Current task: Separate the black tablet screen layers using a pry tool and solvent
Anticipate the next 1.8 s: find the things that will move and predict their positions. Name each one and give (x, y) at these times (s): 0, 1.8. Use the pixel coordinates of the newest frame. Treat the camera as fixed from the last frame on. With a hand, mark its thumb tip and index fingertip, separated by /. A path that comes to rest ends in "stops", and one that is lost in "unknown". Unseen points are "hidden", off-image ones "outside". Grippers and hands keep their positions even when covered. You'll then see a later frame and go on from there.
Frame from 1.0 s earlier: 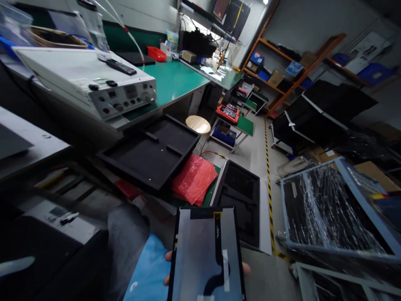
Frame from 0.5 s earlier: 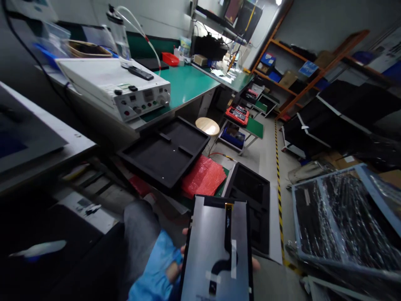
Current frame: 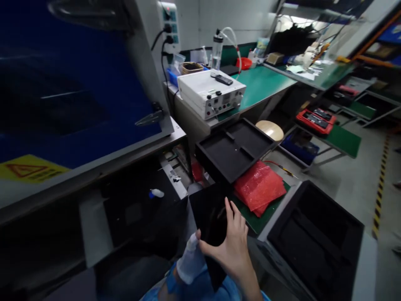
black tablet screen with silver back: (210, 230) (224, 151)
left hand: (195, 227)/(211, 227) (176, 234)/(194, 218)
right hand: (197, 237)/(223, 197) (235, 146)/(232, 149)

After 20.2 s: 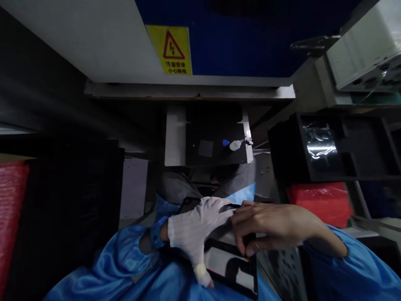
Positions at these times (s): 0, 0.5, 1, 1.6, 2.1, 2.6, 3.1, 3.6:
black-framed tablet screen with silver back: (216, 247) (205, 242) (204, 233) (198, 224) (200, 227) (208, 218) (218, 215) (216, 211)
black flex cable with tape: (233, 264) (222, 260) (223, 250) (238, 238) (251, 227) outside (296, 229) hidden
left hand: (214, 300)/(244, 217) (205, 277)/(228, 215) (208, 263)/(222, 206) (208, 263)/(218, 200) (206, 239)/(215, 196) (209, 230)/(225, 194) (226, 239)/(229, 189) (229, 240)/(226, 185)
right hand: (243, 253)/(246, 260) (232, 244)/(233, 254) (221, 240)/(223, 228) (211, 229)/(213, 230) (263, 228)/(263, 233) outside (298, 233)/(295, 223) (248, 225)/(245, 209)

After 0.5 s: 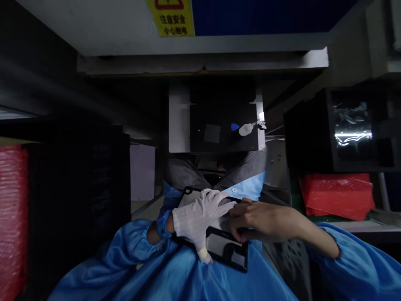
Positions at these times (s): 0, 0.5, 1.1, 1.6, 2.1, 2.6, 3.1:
black-framed tablet screen with silver back: (212, 229) (211, 220) (205, 211) (207, 214) (215, 206) (225, 204) (223, 200)
black flex cable with tape: (229, 247) (230, 238) (246, 228) (262, 219) outside (312, 224) hidden
left hand: (211, 261)/(235, 204) (214, 248)/(230, 194) (214, 247)/(225, 189) (212, 225)/(222, 185) (216, 217)/(233, 183) (233, 227)/(237, 178) (236, 228)/(234, 174)
right hand: (240, 234)/(241, 244) (228, 228)/(230, 217) (217, 217)/(220, 218) (275, 222)/(274, 226) outside (314, 228)/(311, 217) (257, 215)/(256, 201)

